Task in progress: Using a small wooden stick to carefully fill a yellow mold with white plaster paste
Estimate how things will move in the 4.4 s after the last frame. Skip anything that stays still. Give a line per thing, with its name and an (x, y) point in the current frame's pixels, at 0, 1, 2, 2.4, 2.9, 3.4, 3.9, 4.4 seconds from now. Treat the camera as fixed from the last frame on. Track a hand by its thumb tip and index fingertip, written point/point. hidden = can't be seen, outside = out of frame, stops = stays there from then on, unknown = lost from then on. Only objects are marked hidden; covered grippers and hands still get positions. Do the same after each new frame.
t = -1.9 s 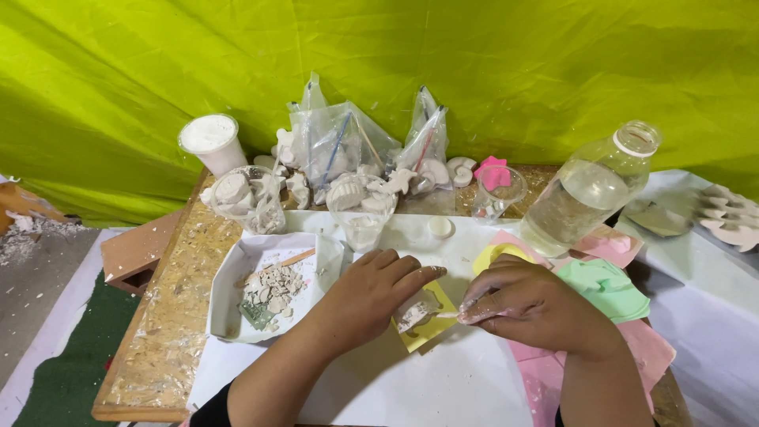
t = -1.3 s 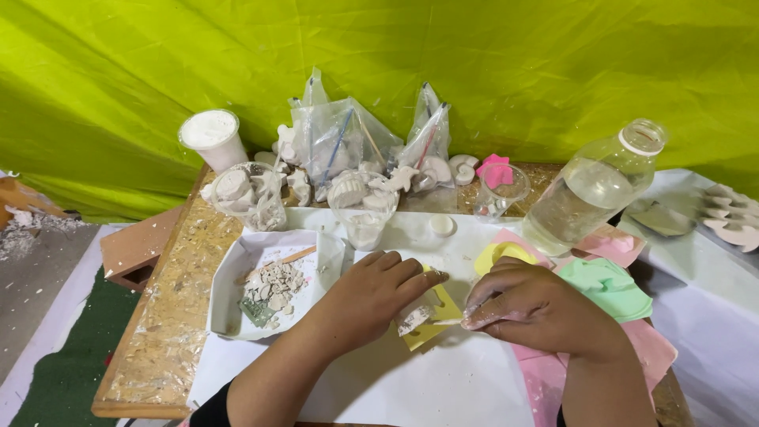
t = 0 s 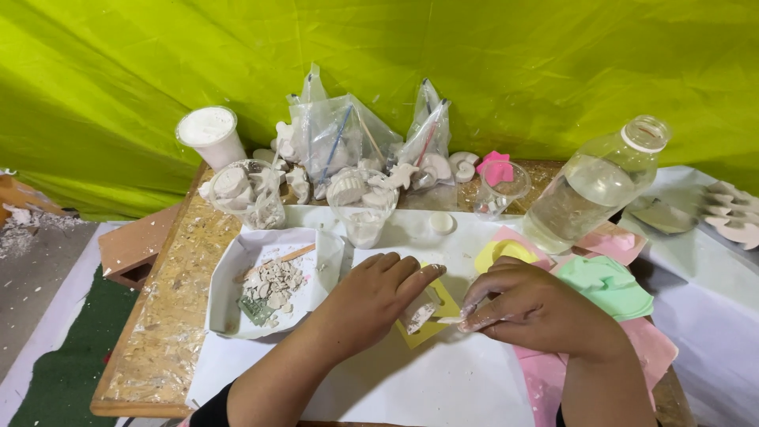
small plaster mixing cup: (419, 316) (419, 317) (416, 307) (416, 304) (413, 283) (419, 294) (429, 297) (432, 294)
small wooden stick: (448, 319) (450, 314) (446, 319) (448, 316) (437, 285) (451, 298) (463, 291) (468, 296)
left hand: (391, 297)/(437, 270) (396, 296)/(436, 272) (375, 298)/(425, 262) (370, 297)/(422, 255) (388, 293)/(422, 244) (386, 276)/(428, 251) (390, 282)/(443, 256) (397, 276)/(445, 252)
right hand: (474, 327)/(463, 332) (469, 323)/(459, 327) (474, 326)/(466, 327) (478, 323)/(467, 321) (462, 304)/(447, 298) (468, 313)/(458, 307) (472, 301)/(467, 293) (477, 304)/(476, 301)

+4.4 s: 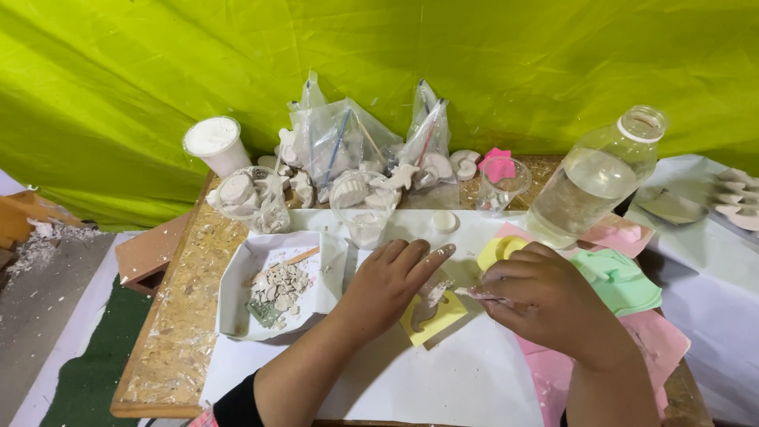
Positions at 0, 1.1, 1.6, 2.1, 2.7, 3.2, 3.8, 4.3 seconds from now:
small plaster mixing cup: (434, 292) (436, 292) (436, 292) (427, 261) (428, 261) (439, 256) (464, 244) (463, 244)
small wooden stick: (468, 293) (467, 284) (470, 288) (452, 271) (457, 254) (469, 243) (482, 228) (479, 231)
left hand: (400, 276)/(446, 250) (407, 273)/(449, 250) (401, 277)/(449, 250) (411, 282)/(424, 230) (428, 286)/(436, 243) (439, 283)/(428, 217) (414, 276)/(419, 259) (410, 275)/(417, 266)
right hand: (478, 300)/(477, 297) (481, 291)/(476, 288) (486, 294)/(489, 298) (465, 274)/(455, 262) (459, 262)/(450, 259) (467, 243)/(468, 255) (479, 232)/(485, 234) (490, 270)/(480, 283)

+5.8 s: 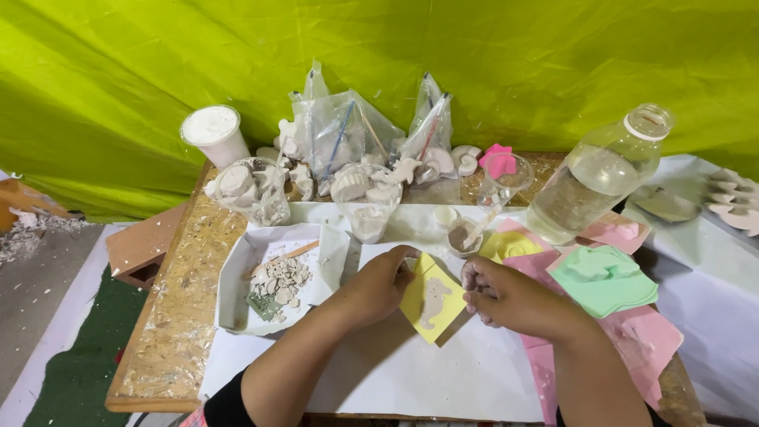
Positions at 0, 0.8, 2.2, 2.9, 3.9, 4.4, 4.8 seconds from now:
right hand: (473, 299)/(462, 281) (477, 300)/(466, 271) (471, 305)/(463, 281) (464, 299)/(441, 276) (472, 304)/(450, 277) (475, 295)/(460, 255) (473, 279)/(470, 246)

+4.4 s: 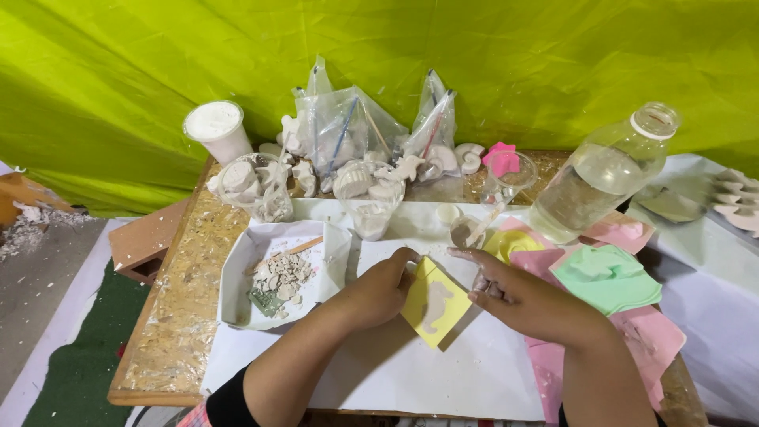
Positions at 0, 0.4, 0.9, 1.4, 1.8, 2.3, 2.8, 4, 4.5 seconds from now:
yellow seahorse mold: (435, 302) (437, 303) (436, 302) (437, 302) (437, 303) (436, 303) (436, 302) (433, 314) (433, 321)
left hand: (406, 278)/(415, 263) (407, 280)/(415, 267) (409, 280)/(417, 268) (409, 279)/(417, 267) (408, 280)/(417, 267) (404, 281)/(415, 266) (406, 280)/(416, 267) (399, 295)/(415, 281) (407, 291)/(417, 284)
right hand: (477, 294)/(462, 253) (475, 278)/(473, 244) (482, 266)/(477, 243) (489, 263)/(483, 247) (499, 261)/(490, 244) (493, 302)/(473, 295) (477, 297)/(467, 268) (470, 298)/(490, 297) (584, 361)/(575, 358)

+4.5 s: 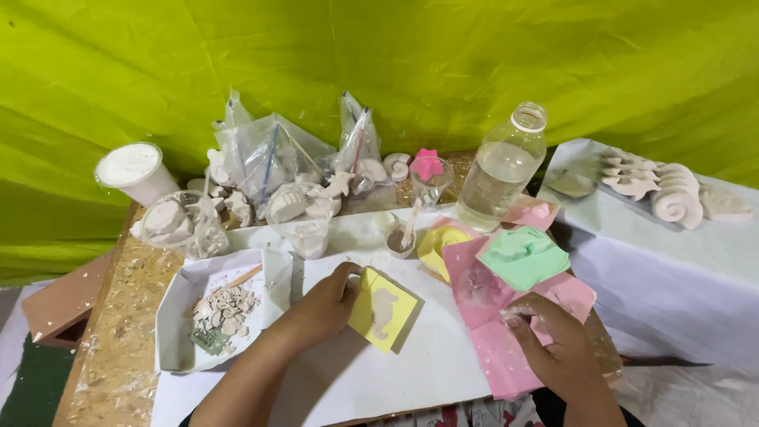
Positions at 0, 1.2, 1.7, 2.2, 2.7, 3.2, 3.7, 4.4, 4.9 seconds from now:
thin pink plastic mold sheet: (557, 302) (553, 322) (449, 287) (477, 267) (464, 314) (471, 337) (464, 333) (422, 352) (434, 338)
left hand: (354, 285)/(365, 278) (361, 279)/(371, 274) (356, 281)/(370, 275) (359, 279)/(369, 269) (357, 276)/(364, 259) (355, 271)/(362, 261) (361, 269)/(362, 272) (362, 275)/(364, 274) (359, 275)/(361, 277)
right hand: (510, 318)/(505, 317) (570, 350)/(567, 348) (488, 304)/(507, 269) (506, 291)/(518, 279) (489, 304)/(500, 307) (478, 312)/(482, 301) (486, 293)/(480, 301) (454, 356)/(457, 345) (462, 327)/(469, 320)

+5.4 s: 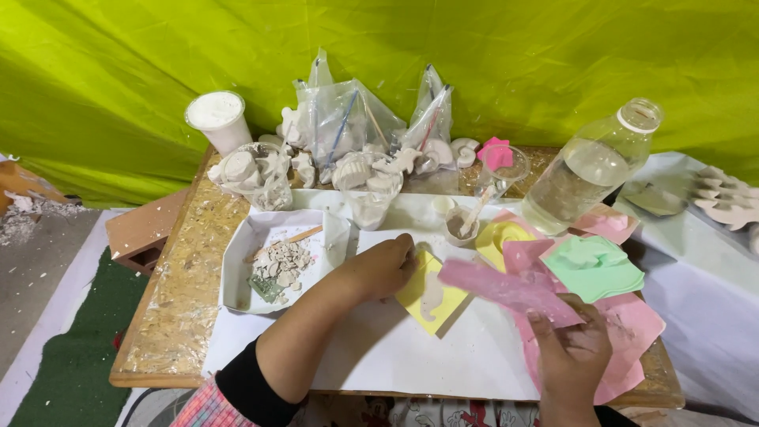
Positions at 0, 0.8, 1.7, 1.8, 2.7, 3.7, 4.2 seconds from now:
thin pink plastic mold sheet: (508, 291) (501, 298) (483, 314) (480, 344) (507, 286) (493, 353) (516, 312)
left hand: (409, 259)/(402, 268) (406, 274)/(389, 288) (400, 274)/(392, 286) (400, 275)/(391, 286) (408, 272)/(392, 285) stops
right hand: (534, 314)/(560, 299) (529, 321)/(545, 308) (509, 352)/(519, 329) (508, 341)/(513, 339) (537, 310)/(561, 297) (528, 354)/(539, 349) (548, 322)/(561, 326)

